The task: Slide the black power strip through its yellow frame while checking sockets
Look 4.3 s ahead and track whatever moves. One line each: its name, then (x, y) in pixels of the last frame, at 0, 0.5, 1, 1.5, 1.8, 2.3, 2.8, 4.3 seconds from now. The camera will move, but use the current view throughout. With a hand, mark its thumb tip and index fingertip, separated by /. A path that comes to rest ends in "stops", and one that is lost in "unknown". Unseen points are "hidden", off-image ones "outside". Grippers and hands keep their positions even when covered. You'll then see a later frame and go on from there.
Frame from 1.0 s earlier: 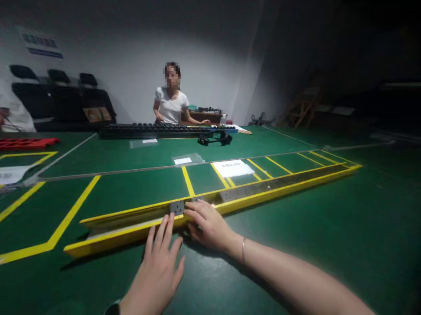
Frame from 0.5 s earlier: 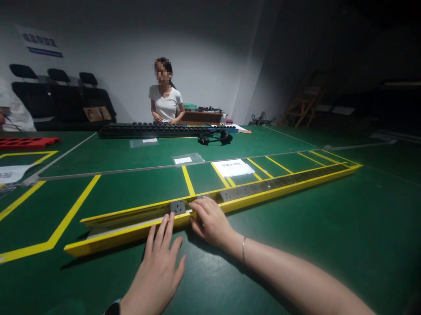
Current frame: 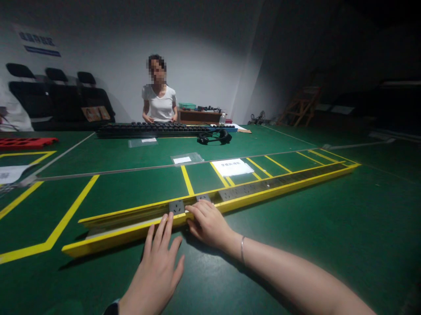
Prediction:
black three-slot socket module: (203, 199) (210, 198) (215, 197) stops
black three-slot socket module: (176, 207) (176, 207) (176, 207) (176, 206) (176, 207) (179, 207) (181, 206) (205, 198)
right hand: (190, 221)/(185, 210) (189, 224)/(186, 209) (189, 220)/(190, 204) (184, 236)/(176, 219) (185, 234)/(175, 219) (189, 225)/(179, 217) (179, 234)/(173, 214) (196, 215)/(197, 209)

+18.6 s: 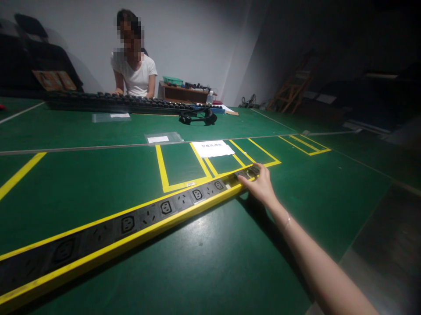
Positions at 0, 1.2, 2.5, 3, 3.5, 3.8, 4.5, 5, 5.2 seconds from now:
black IEC socket module: (219, 186) (219, 186) (218, 185) (225, 183) (226, 182) (226, 182) (231, 180) stops
right hand: (239, 177)/(254, 164) (245, 174)/(258, 164) (220, 185)/(226, 191) (226, 182)/(231, 186) (222, 187)/(229, 177) (223, 187)/(229, 176) (229, 182)/(234, 174) stops

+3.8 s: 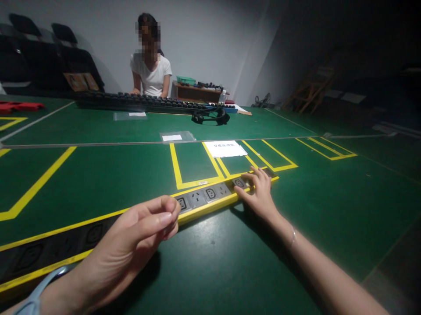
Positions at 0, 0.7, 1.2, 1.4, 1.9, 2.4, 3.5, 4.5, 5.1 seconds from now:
black IEC socket module: (239, 183) (244, 181) (245, 182) (245, 181) (256, 178) stops
black three-slot socket module: (222, 190) (222, 190) (222, 190) (222, 190) (222, 190) (222, 190) (226, 187) (234, 184) (246, 180)
left hand: (177, 213)/(174, 221) (194, 211)/(185, 216) (192, 210)/(187, 214) (191, 209)/(186, 213) (192, 225)/(193, 224) (187, 225)/(197, 207) (209, 224)/(216, 202) stops
right hand: (236, 187)/(242, 177) (242, 183)/(247, 175) (242, 183)/(246, 176) (242, 183)/(246, 176) (251, 178)/(257, 171) (251, 178)/(261, 168) (232, 202)/(224, 194) (227, 207)/(223, 197) (231, 199)/(238, 193)

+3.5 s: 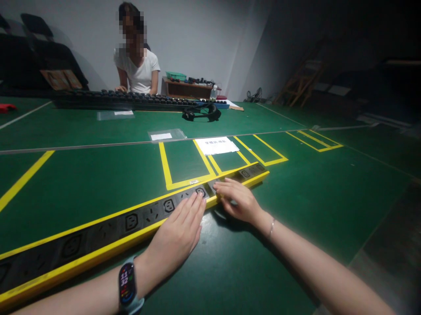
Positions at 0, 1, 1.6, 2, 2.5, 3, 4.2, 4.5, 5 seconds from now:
black three-slot socket module: (216, 186) (224, 181) (236, 177) stops
black IEC socket module: (201, 192) (201, 192) (201, 192) (201, 192) (203, 190) (210, 187) (226, 181) stops
left hand: (200, 224)/(206, 201) (200, 224)/(206, 201) (200, 224)/(206, 201) (200, 226)/(207, 206) (200, 229)/(204, 214) (202, 230)/(204, 216) (203, 230)/(204, 219) (202, 231)/(203, 221) (168, 245)/(178, 223)
right hand: (223, 200)/(214, 193) (218, 205)/(213, 196) (221, 197)/(228, 190) (215, 207)/(216, 197) (211, 216)/(203, 200) (210, 217)/(205, 204) (215, 204)/(214, 192) (216, 202)/(217, 189) (189, 237)/(184, 228)

